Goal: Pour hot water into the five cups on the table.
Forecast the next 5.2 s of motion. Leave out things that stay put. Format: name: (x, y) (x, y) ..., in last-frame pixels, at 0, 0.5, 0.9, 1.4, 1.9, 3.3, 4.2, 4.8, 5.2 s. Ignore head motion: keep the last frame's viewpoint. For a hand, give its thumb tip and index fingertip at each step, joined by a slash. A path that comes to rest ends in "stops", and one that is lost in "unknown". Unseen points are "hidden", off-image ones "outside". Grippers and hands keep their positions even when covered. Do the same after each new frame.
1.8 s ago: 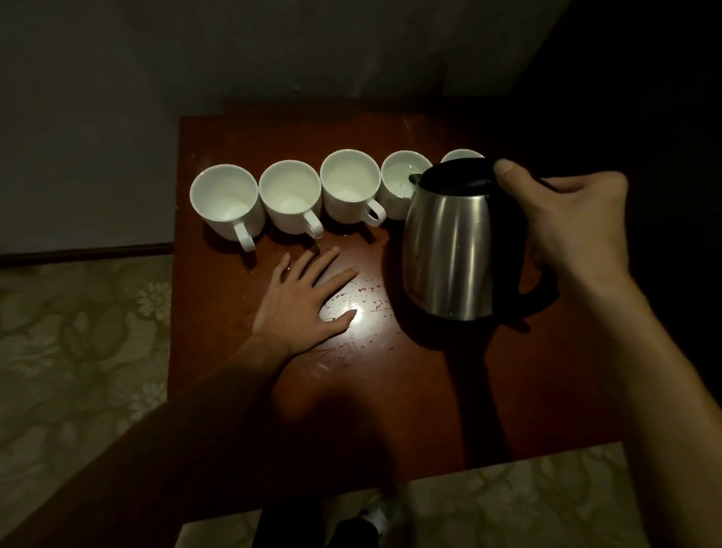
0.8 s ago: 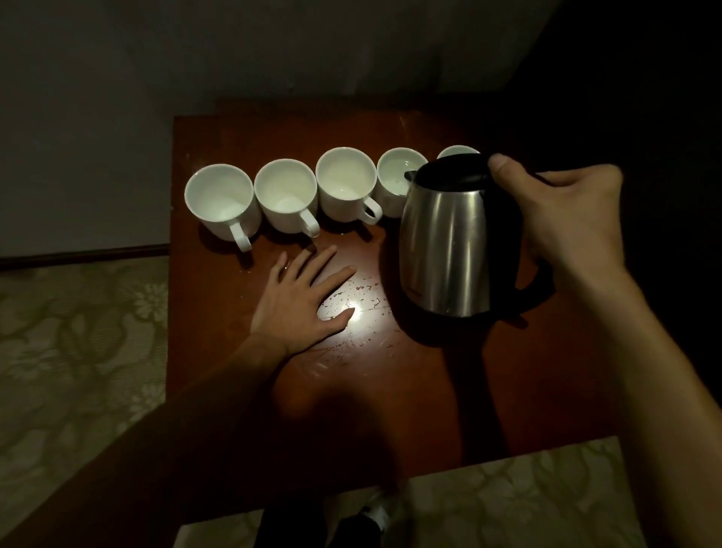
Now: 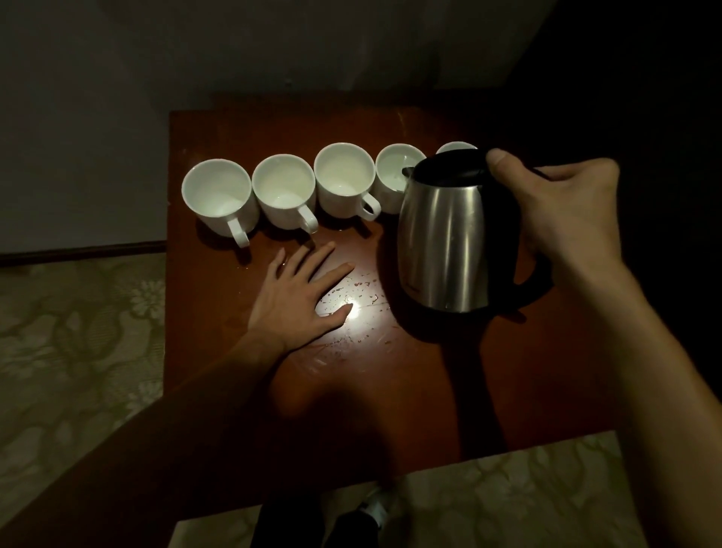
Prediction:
steel kettle with black lid and handle: (457, 232) (460, 233) (463, 239) (448, 249) (409, 243) (395, 242) stops
left hand: (349, 303)/(350, 260) (349, 303)/(350, 260) (348, 303)/(350, 259) (347, 304)/(350, 261) (345, 302)/(345, 256) (316, 316)/(308, 268) stops
right hand: (491, 144)/(503, 183) (498, 150)/(505, 190) (518, 157)/(510, 181) (505, 197)/(519, 197) (471, 177)/(485, 181) (410, 154)/(443, 176) (409, 148)/(437, 179) (405, 146)/(433, 179) (405, 145)/(449, 174)

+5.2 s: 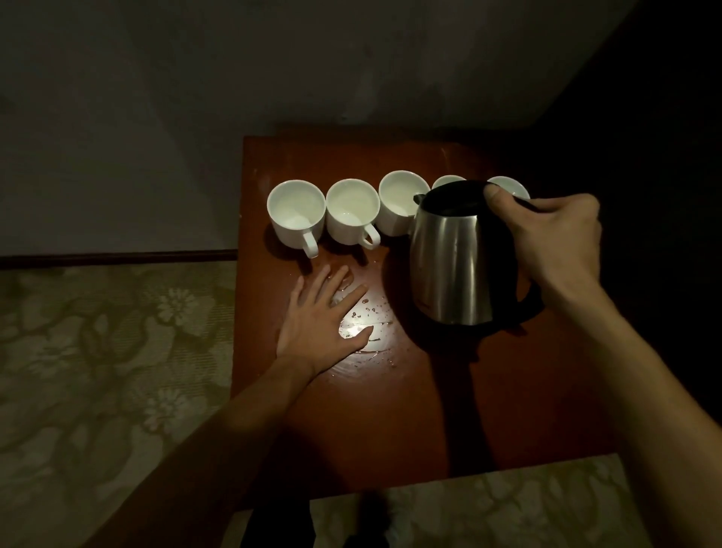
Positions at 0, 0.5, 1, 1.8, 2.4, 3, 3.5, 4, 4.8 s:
right hand: (486, 179)/(507, 204) (486, 178)/(509, 203) (482, 173)/(510, 200) (486, 176)/(510, 203) (477, 171)/(518, 205) (485, 173)/(517, 200) (478, 171)/(514, 196) (481, 174)/(524, 195) (484, 170)/(511, 195)

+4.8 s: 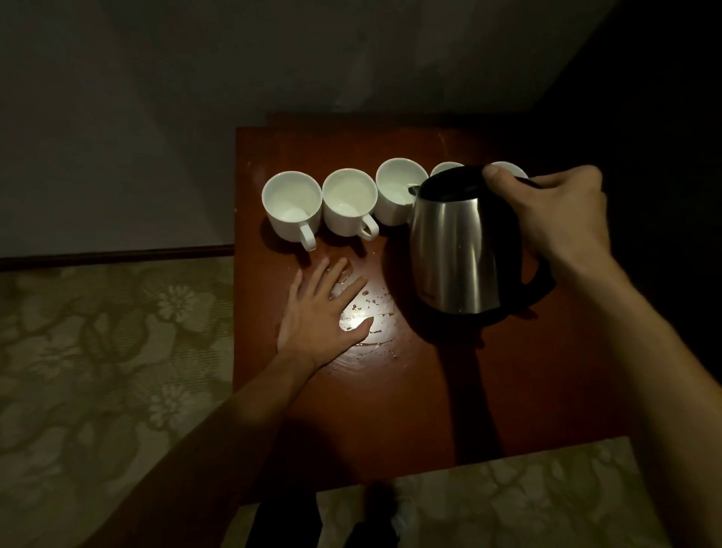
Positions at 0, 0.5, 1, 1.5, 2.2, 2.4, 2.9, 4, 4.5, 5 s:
right hand: (485, 155)/(513, 181) (486, 156)/(510, 184) (489, 162)/(504, 190) (485, 165)/(496, 191) (486, 170)/(493, 183) (487, 168)/(494, 185) (491, 171)/(498, 185) (493, 170)/(500, 184) (496, 170)/(505, 185) (504, 169)/(508, 184)

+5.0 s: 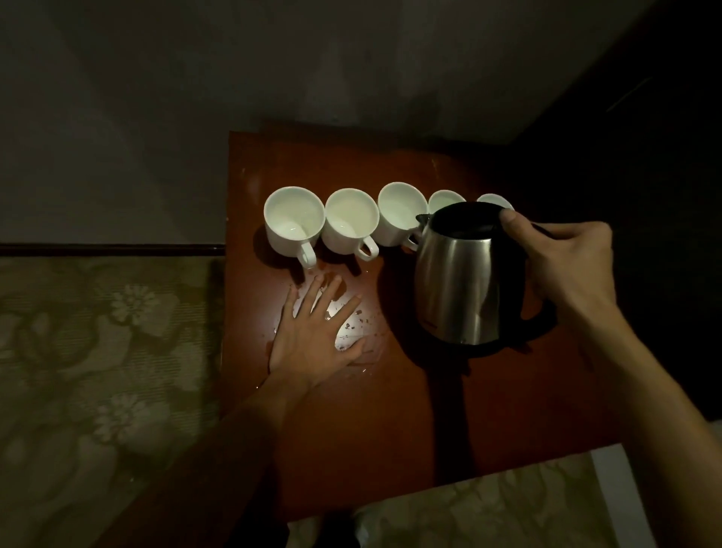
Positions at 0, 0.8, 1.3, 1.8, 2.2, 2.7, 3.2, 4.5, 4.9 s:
right hand: (511, 211)/(509, 222) (513, 206)/(510, 221) (511, 198)/(510, 217) (508, 197)/(508, 216) (508, 197)/(508, 215) (512, 196)/(509, 212) (506, 203)/(507, 217) (499, 209)/(506, 220) (499, 209)/(507, 220)

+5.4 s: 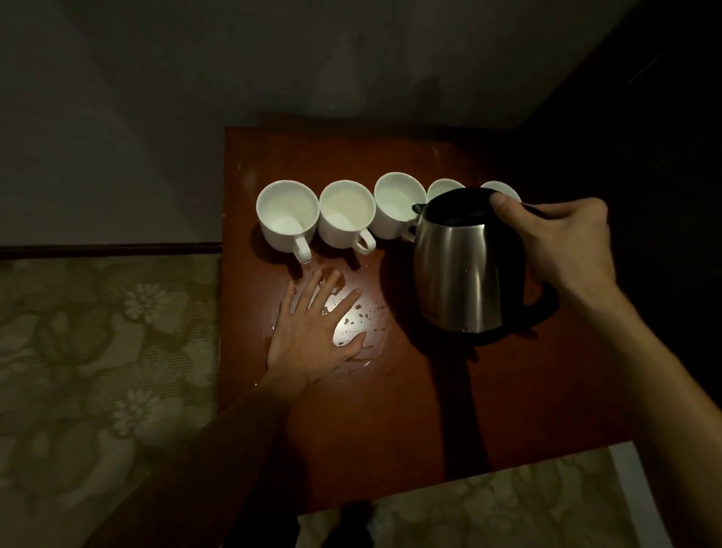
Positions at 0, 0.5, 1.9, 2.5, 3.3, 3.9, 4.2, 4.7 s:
steel kettle with black lid and handle: (468, 263) (469, 263) (477, 261) (494, 257) (508, 246) (512, 245) (516, 242) (523, 244)
right hand: (498, 194)/(507, 209) (502, 191)/(512, 206) (506, 190)/(514, 209) (521, 170)/(535, 194) (539, 147)/(552, 180) (554, 132)/(554, 168) (550, 137)/(558, 176) (558, 137)/(563, 176)

